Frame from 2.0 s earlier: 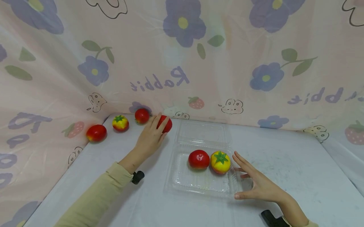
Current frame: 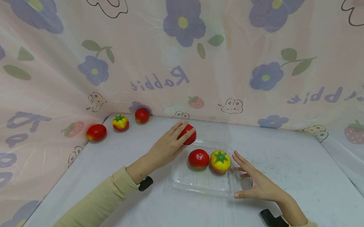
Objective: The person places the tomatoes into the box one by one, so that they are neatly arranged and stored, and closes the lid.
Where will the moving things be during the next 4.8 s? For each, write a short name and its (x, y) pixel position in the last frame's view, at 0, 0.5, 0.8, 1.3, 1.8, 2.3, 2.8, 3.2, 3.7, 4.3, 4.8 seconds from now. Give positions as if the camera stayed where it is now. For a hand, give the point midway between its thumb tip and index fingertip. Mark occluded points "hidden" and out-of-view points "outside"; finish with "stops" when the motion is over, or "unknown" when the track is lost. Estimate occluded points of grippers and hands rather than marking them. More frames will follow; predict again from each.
red tomato: (187, 134) (193, 140) (198, 145) (203, 151) (211, 159) (216, 166) (220, 174) (223, 177) (225, 180) (220, 179) (219, 179)
left hand: (191, 139) (197, 147) (202, 151) (207, 158) (215, 167) (219, 173) (222, 181) (226, 183) (230, 185) (224, 179) (221, 179)

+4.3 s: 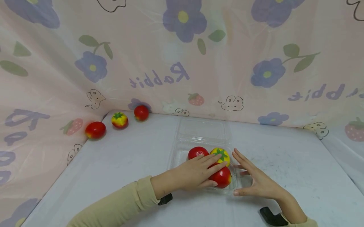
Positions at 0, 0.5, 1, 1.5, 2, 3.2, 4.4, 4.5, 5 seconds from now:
left hand: (224, 176) (222, 177) (218, 177) (228, 177) (225, 174) (199, 156) (174, 135) (173, 134) (169, 131)

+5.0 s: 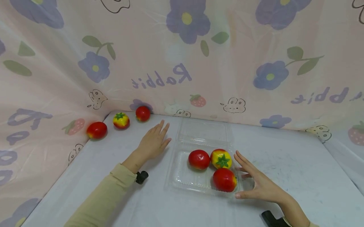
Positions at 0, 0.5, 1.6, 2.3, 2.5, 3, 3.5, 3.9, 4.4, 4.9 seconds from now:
left hand: (170, 132) (164, 126) (151, 122) (148, 120) (148, 119) (147, 116) stops

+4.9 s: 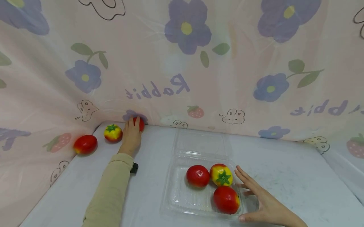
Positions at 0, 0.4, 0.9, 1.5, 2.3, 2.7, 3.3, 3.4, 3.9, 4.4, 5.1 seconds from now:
red tomato: (137, 125) (136, 125) (136, 125) (138, 125) (145, 127) (150, 128) (150, 131) (150, 132) (156, 135) (162, 141) (170, 147)
left hand: (140, 125) (139, 124) (139, 125) (142, 126) (149, 129) (153, 131) (152, 134) (152, 135) (157, 140) (164, 145) (172, 151)

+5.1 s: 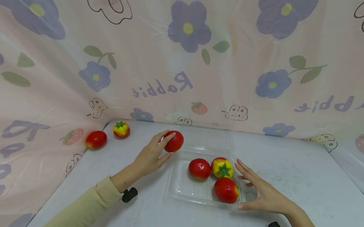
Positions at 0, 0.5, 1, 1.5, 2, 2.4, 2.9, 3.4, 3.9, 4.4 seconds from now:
red tomato: (173, 141) (179, 145) (186, 150) (192, 156) (197, 161) (199, 165) (202, 175) (203, 183) (202, 187) (200, 187)
left hand: (175, 145) (180, 150) (187, 156) (192, 161) (198, 166) (200, 169) (203, 179) (204, 187) (204, 188) (203, 185)

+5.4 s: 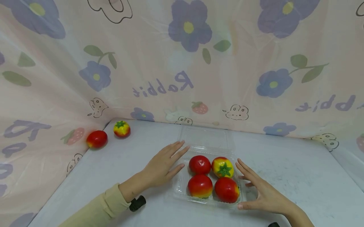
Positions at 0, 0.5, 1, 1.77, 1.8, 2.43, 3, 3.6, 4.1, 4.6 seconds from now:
left hand: (188, 159) (179, 149) unknown

